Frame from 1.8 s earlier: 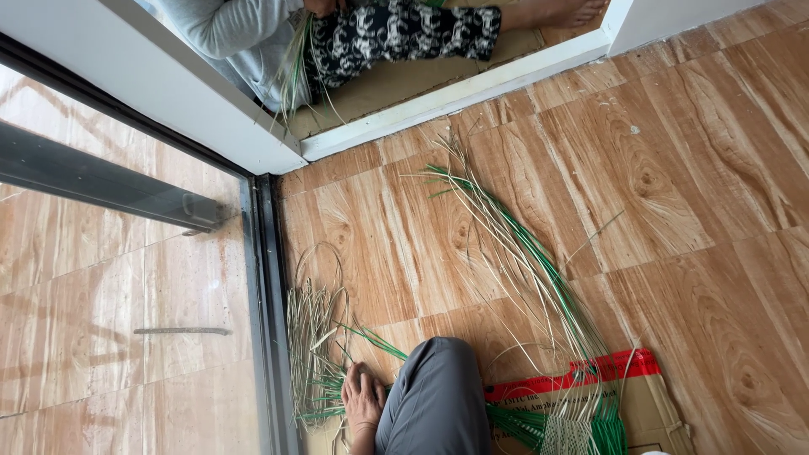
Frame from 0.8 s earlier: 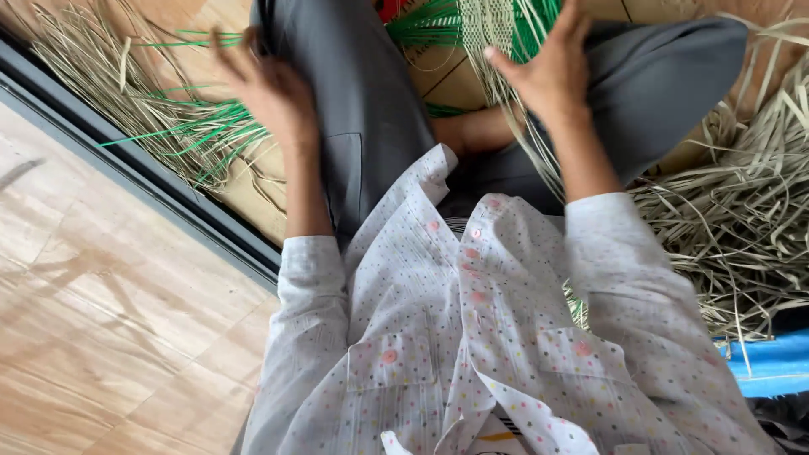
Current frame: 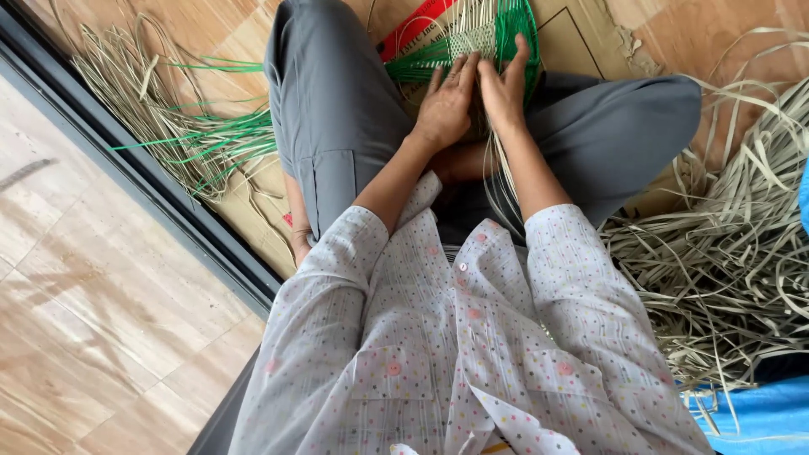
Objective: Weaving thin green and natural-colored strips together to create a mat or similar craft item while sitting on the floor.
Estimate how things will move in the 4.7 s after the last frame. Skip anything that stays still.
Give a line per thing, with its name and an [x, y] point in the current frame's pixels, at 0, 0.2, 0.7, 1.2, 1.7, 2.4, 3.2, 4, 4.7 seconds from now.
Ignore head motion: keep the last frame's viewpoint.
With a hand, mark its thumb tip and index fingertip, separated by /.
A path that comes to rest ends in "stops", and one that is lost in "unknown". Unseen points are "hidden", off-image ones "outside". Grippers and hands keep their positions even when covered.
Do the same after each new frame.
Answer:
green and natural woven mat: [483, 45] [481, 40] [478, 53] [481, 40] [489, 41] [481, 35] [488, 44] [478, 42] [462, 53]
bundle of long green and natural strips: [501, 171] [523, 142] [542, 127] [537, 127] [551, 132] [501, 187] [498, 217] [439, 277] [520, 196]
left hand: [460, 104]/[472, 54] [479, 104]/[486, 55] [516, 158]/[537, 143] [468, 91]/[477, 50] [495, 79]/[486, 37] [528, 73]/[495, 36] [506, 69]/[473, 35] [513, 66]/[477, 30] [438, 68]/[438, 27]
right hand: [483, 66]/[520, 30] [490, 39]/[514, 27] [494, 25]/[494, 27] [499, 74]/[511, 69] [512, 1]/[506, 13] [521, 1]/[515, 18] [496, 8]/[498, 21] [510, 8]/[508, 20] [492, 20]/[496, 26]

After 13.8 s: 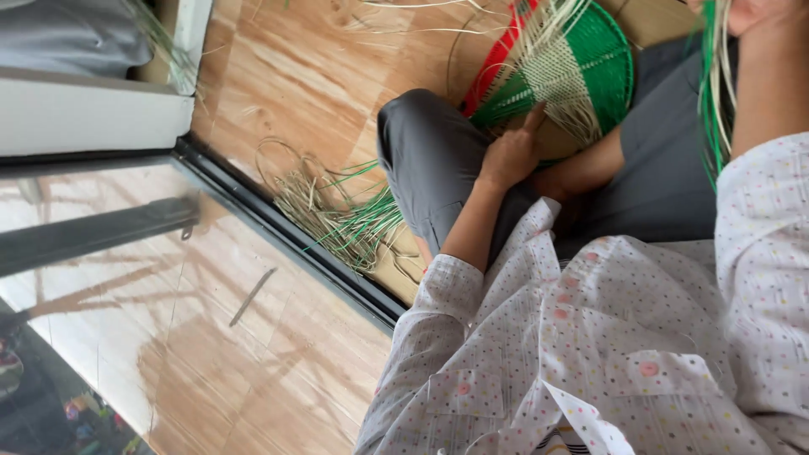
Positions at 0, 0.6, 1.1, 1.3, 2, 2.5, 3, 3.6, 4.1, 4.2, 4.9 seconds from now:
green and natural woven mat: [562, 73] [567, 93] [565, 86] [548, 68] [537, 82] [535, 96] [539, 88] [536, 87] stops
bundle of long green and natural strips: hidden hidden hidden [681, 80] [662, 87] [661, 100] [661, 110] [657, 111] [650, 101] stops
left hand: [533, 143]/[538, 103] [532, 154]/[531, 115] [532, 147]/[525, 99] [532, 131]/[523, 82] [522, 100]/[510, 74] [502, 118]/[498, 102] [475, 100]/[487, 88] [483, 100]/[502, 88] [480, 99]/[497, 87] [489, 95]/[497, 87] [492, 98]/[495, 91]

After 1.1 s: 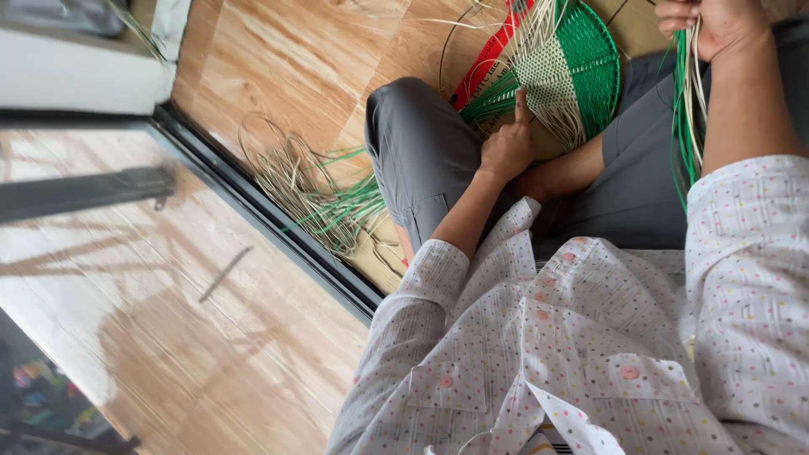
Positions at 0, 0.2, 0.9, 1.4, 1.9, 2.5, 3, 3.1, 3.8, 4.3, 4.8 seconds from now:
green and natural woven mat: [556, 73] [540, 55] [528, 68] [526, 83] [530, 75] [527, 74] [526, 70] [528, 73] [523, 73] [529, 71] [524, 80]
bundle of long green and natural strips: hidden [669, 71] [650, 77] [648, 91] [648, 100] [645, 101] [639, 91] [640, 95] [636, 95] [633, 84] [616, 89]
left hand: [522, 134]/[516, 85] [522, 118]/[515, 68] [513, 87]/[502, 60] [492, 105]/[489, 88] [466, 85]/[479, 73] [475, 86]/[494, 73] [471, 84]/[489, 73] [481, 80]/[488, 73] [484, 83]/[487, 76] [441, 85]/[447, 61] [492, 81]/[491, 49]

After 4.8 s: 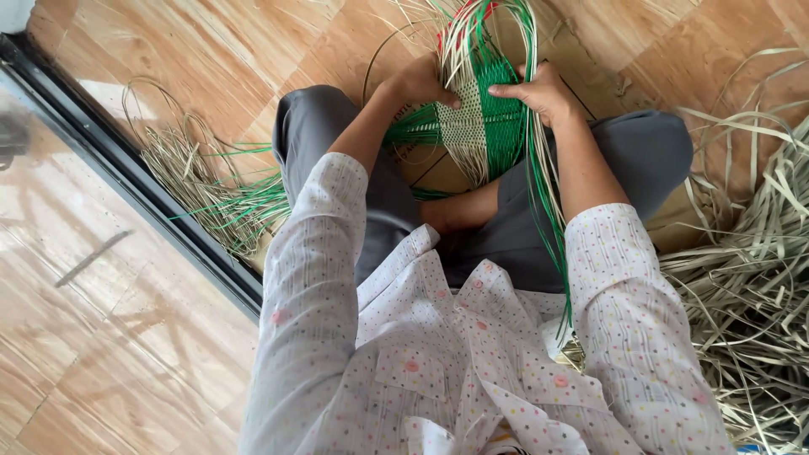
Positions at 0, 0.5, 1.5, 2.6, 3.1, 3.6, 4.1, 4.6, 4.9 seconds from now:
green and natural woven mat: [474, 120] [474, 116] [472, 121] [475, 130] [474, 126] [477, 116] [476, 109] [481, 103] [480, 112]
bundle of long green and natural strips: [538, 152] [538, 147] [531, 149] [531, 163] [534, 158] [536, 156] [511, 99] [521, 30] [522, 45]
left hand: [450, 110]/[454, 84] [455, 104]/[463, 61] [452, 99]/[450, 70] [455, 177]/[438, 132] [453, 178]/[443, 130] [412, 122]/[409, 103] [379, 67]/[364, 38] [382, 62]/[372, 40] [384, 71]/[372, 48]
right hand: [497, 93]/[504, 83] [493, 86]/[510, 72] [478, 89]/[483, 67] [490, 108]/[493, 100] [492, 101]/[496, 90] [473, 108]/[496, 93] [483, 84]/[492, 82] [489, 82]/[497, 78] [489, 89]/[496, 90]

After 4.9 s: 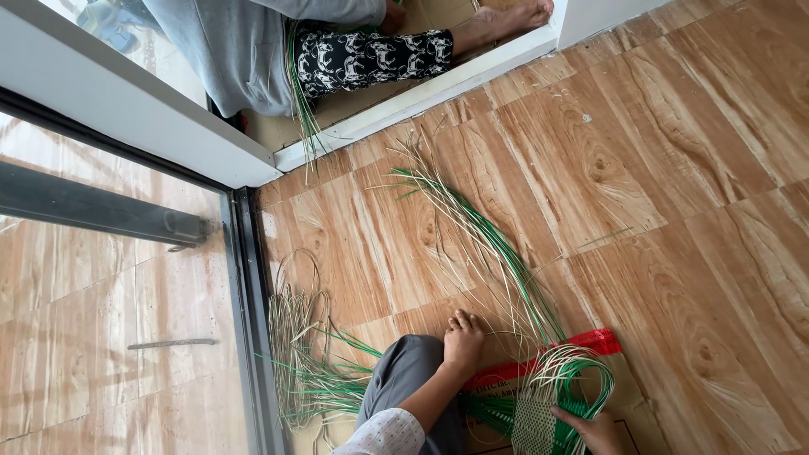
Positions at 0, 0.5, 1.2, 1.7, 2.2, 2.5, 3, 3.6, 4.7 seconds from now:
green and natural woven mat: [541, 423] [541, 439] outside outside [518, 454] [515, 454] [512, 454] [517, 448] [512, 443]
bundle of long green and natural strips: [602, 392] outside outside outside outside outside outside outside outside
left hand: [471, 334]/[470, 312] [474, 337]/[476, 323] [496, 436]/[500, 406] [501, 434]/[498, 398] [512, 433]/[503, 387] [508, 426]/[506, 393] outside [515, 417]/[502, 387] [550, 417]/[548, 365]
right hand: [557, 411]/[563, 411] [551, 430]/[573, 420] [534, 452]/[543, 432] [532, 451]/[541, 432] [534, 443]/[544, 429] [532, 441]/[543, 431] [533, 444]/[537, 429] [535, 448]/[541, 431] [538, 433]/[544, 425]

